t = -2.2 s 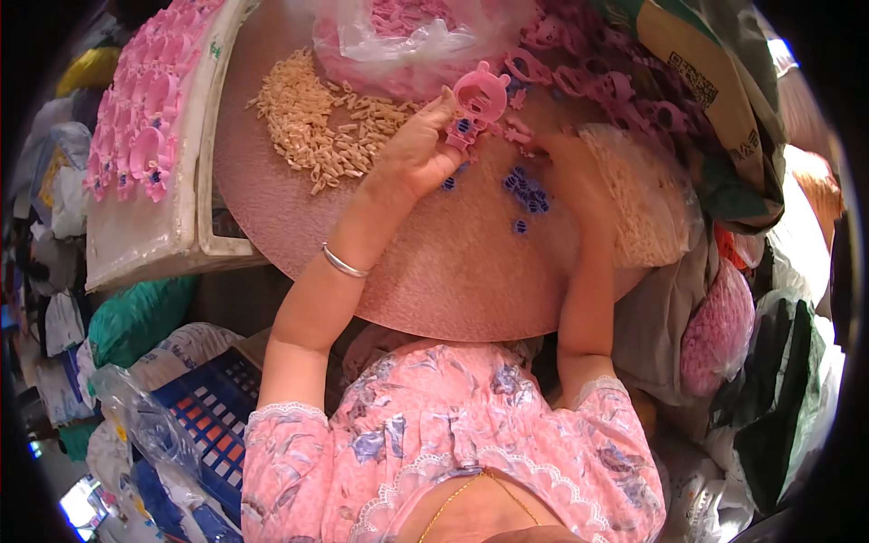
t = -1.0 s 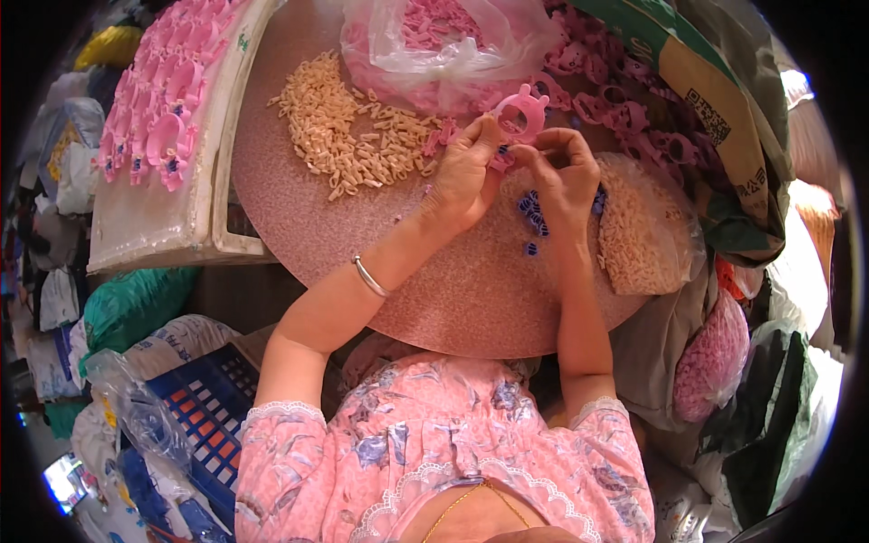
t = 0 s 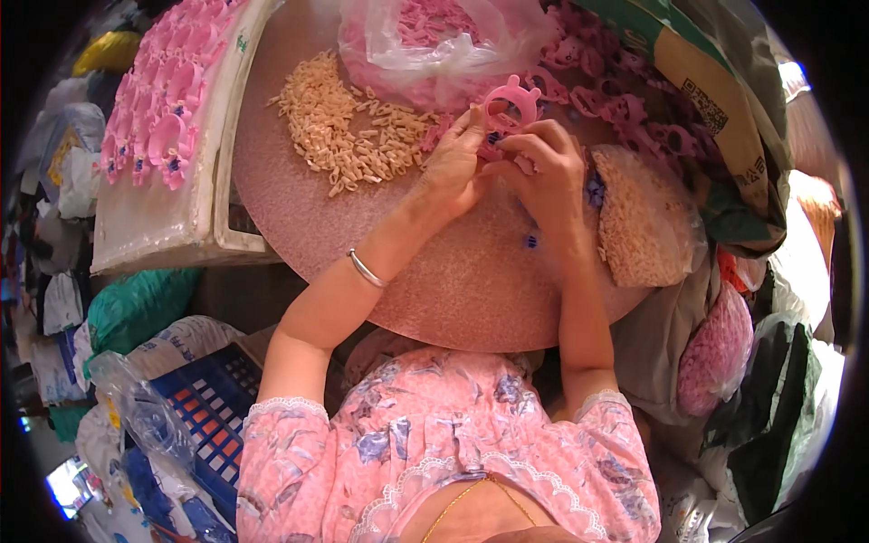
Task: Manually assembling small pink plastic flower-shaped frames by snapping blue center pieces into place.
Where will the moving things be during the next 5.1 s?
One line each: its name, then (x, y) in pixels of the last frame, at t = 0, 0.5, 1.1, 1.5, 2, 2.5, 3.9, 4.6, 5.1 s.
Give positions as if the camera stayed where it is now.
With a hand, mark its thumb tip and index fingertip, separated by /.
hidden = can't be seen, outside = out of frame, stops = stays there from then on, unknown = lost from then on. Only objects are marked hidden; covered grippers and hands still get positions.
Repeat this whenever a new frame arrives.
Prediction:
pink plastic toy frame: (508, 113) (495, 113) (505, 110) (500, 107) (505, 107) (521, 108) (473, 94) (487, 96) (507, 89)
left hand: (475, 108)/(502, 106) (469, 107)/(486, 103) (480, 112)/(495, 110) (477, 115)/(489, 110) (482, 115)/(495, 108) (495, 119)/(507, 109) (456, 94)/(474, 99) (470, 98)/(490, 101) (495, 116)/(503, 100)
right hand: (508, 149)/(516, 131) (517, 154)/(505, 139) (525, 136)/(523, 115) (517, 140)/(508, 120) (519, 137)/(521, 127) (523, 137)/(530, 130) (540, 143)/(542, 132) (536, 132)/(532, 125) (534, 134)/(539, 120)

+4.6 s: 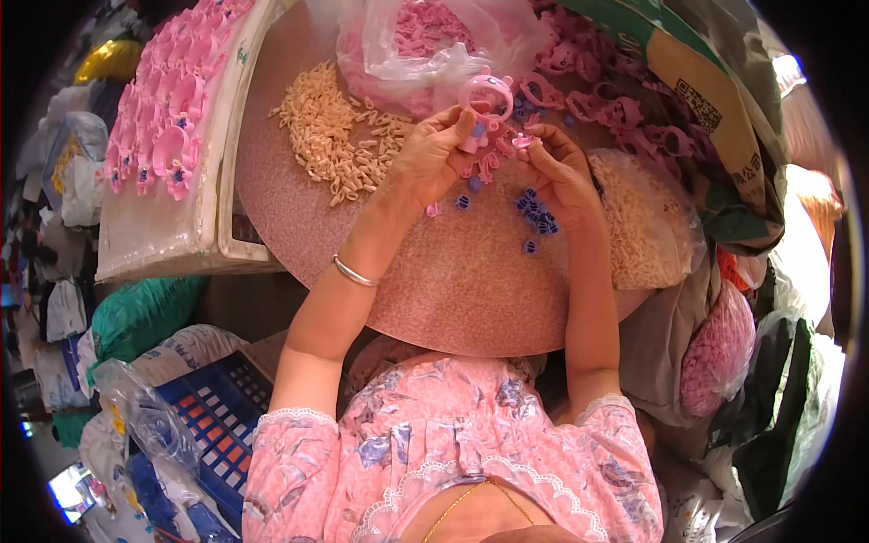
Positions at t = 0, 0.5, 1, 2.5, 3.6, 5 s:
pink plastic toy frame: (485, 105) (504, 98) (512, 109) (518, 109) (489, 108) (520, 120)
small pink plastic limb piece: (523, 140) (545, 138) (534, 140) (538, 131) hidden hidden
left hand: (468, 107)/(488, 110) (493, 124)/(501, 109) (503, 130)/(511, 118) (506, 140)/(509, 118) (482, 121)/(487, 113) (500, 149)/(502, 127)
right hand: (533, 139)/(530, 132) (532, 141)/(536, 127) (530, 147)/(535, 123) (530, 138)/(546, 111) (543, 167)/(546, 160) (517, 150)/(530, 141)

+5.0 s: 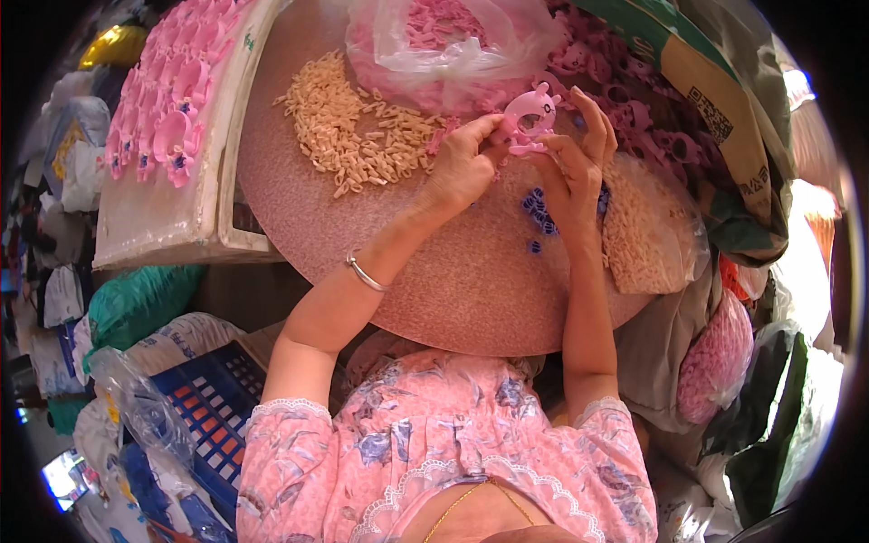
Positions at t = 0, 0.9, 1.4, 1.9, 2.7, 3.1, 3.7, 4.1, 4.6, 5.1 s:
pink plastic toy frame: (530, 118) (529, 121) (558, 156) (548, 145) (86, 207) (128, 173) stops
pink plastic toy frame: (555, 91) (555, 91) (555, 91) (555, 91) (555, 91) (555, 91) (555, 91) (555, 91) (555, 91) (557, 118)
left hand: (508, 146)/(511, 124) (522, 159)/(524, 138) (526, 192)/(538, 174) (536, 164)/(545, 150) (118, 206)/(107, 200) (142, 192)/(125, 178) (117, 184)/(111, 173) (430, 120)/(459, 84) (460, 128)/(474, 107) (470, 144)/(491, 126)
right hand: (526, 149)/(540, 139) (540, 133)/(563, 122) (529, 149)/(575, 105) (648, 151)/(641, 112) (605, 120)/(589, 107) (602, 123)/(580, 110) (596, 123)/(582, 117) (590, 119)/(583, 114) (591, 141)/(591, 119) (541, 137)/(548, 117)

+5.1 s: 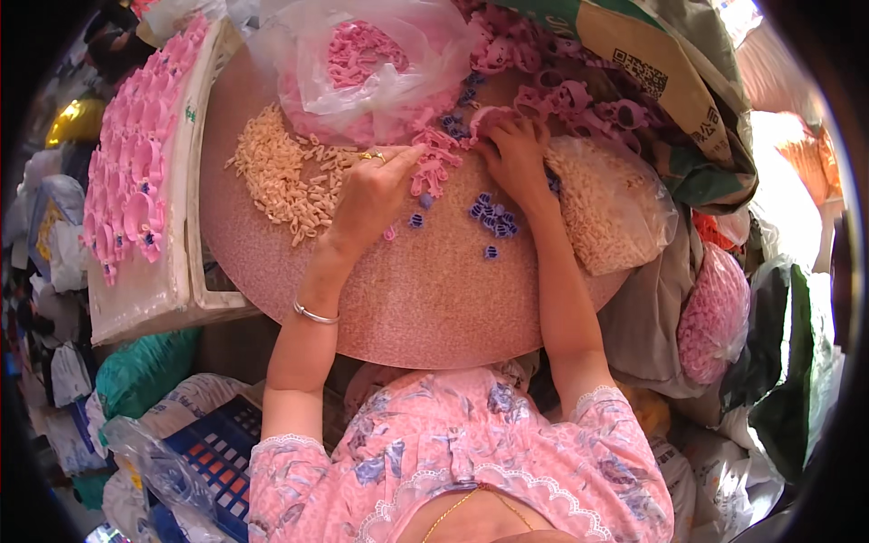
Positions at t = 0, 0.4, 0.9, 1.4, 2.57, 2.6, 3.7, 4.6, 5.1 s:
pink plastic toy frame: (490, 121) (467, 126) (450, 168) (454, 181) (422, 156) (419, 156) (415, 148) (428, 149) (421, 150)
left hand: (408, 167)/(423, 145) (438, 163)/(422, 112) (407, 147)/(425, 139) (462, 205)/(445, 150) (382, 134)/(426, 125) (382, 136)/(429, 127) (377, 140)/(433, 123) (396, 145)/(434, 117) (384, 140)/(435, 122)
right hand: (482, 143)/(484, 121) (478, 142)/(478, 132) (513, 161)/(509, 147) (477, 173)/(459, 141) (434, 183)/(424, 154) (433, 182)/(422, 155) (435, 174)/(443, 149) (444, 177)/(444, 168) (441, 174)/(439, 164)

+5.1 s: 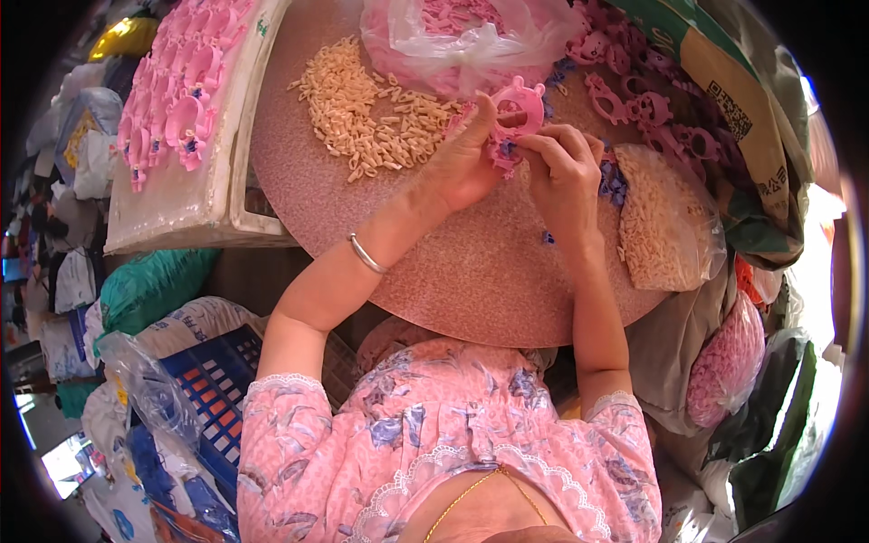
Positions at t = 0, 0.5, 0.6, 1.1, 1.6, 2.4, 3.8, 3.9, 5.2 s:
pink plastic toy frame: (515, 115) (515, 111) (522, 114) (516, 113) (529, 123) (466, 84) (438, 70) (457, 75) (519, 117)
small blue center piece: (506, 148) (508, 144) (513, 153) (513, 146) (516, 158) (469, 111) (443, 96) (458, 103) hidden
small pink plastic limb piece: hidden hidden hidden hidden hidden hidden (460, 149) (470, 148) (511, 178)
left hand: (478, 95)/(526, 93) (470, 94)/(521, 90) (478, 95)/(527, 90) (470, 91)/(527, 91) (505, 110)/(542, 98) (422, 71)/(473, 72) (392, 60)/(450, 55) (407, 63)/(462, 64) (485, 92)/(532, 97)
right hand: (523, 146)/(524, 136) (516, 146)/(523, 135) (521, 147)/(527, 137) (513, 155)/(525, 134) (524, 159)/(547, 124) (564, 146)/(561, 134) (482, 162)/(469, 148) (501, 152)/(490, 140) (523, 155)/(509, 140)

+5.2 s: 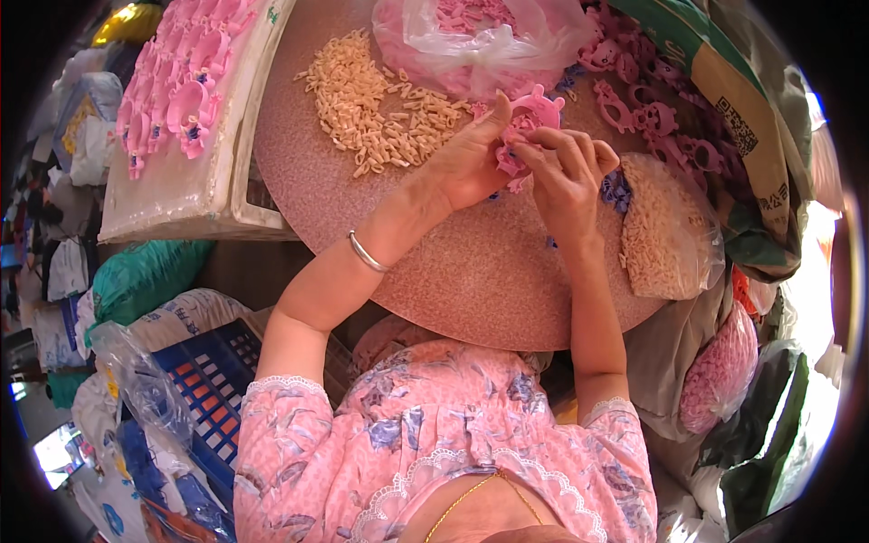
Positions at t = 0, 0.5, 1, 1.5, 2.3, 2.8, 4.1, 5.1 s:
pink plastic toy frame: (530, 121) (527, 116) (534, 128) (533, 122) (540, 116) (523, 112) (497, 98) (514, 98)
small blue center piece: hidden hidden (513, 157) (514, 153) (519, 146) (522, 141) (497, 126) (508, 129)
left hand: (499, 94)/(543, 101) (492, 92)/(535, 93) (505, 101)/(544, 106) (508, 101)/(547, 101) (501, 105)/(532, 88) (483, 91)/(530, 87) (455, 79)/(500, 78) (478, 80)/(522, 77)
right hand: (531, 158)/(519, 143) (533, 148)/(526, 139) (533, 158)/(524, 147) (531, 145)/(539, 139) (525, 145)/(537, 152) (534, 139)/(541, 141) (637, 147)/(635, 121) (544, 127)/(541, 117)

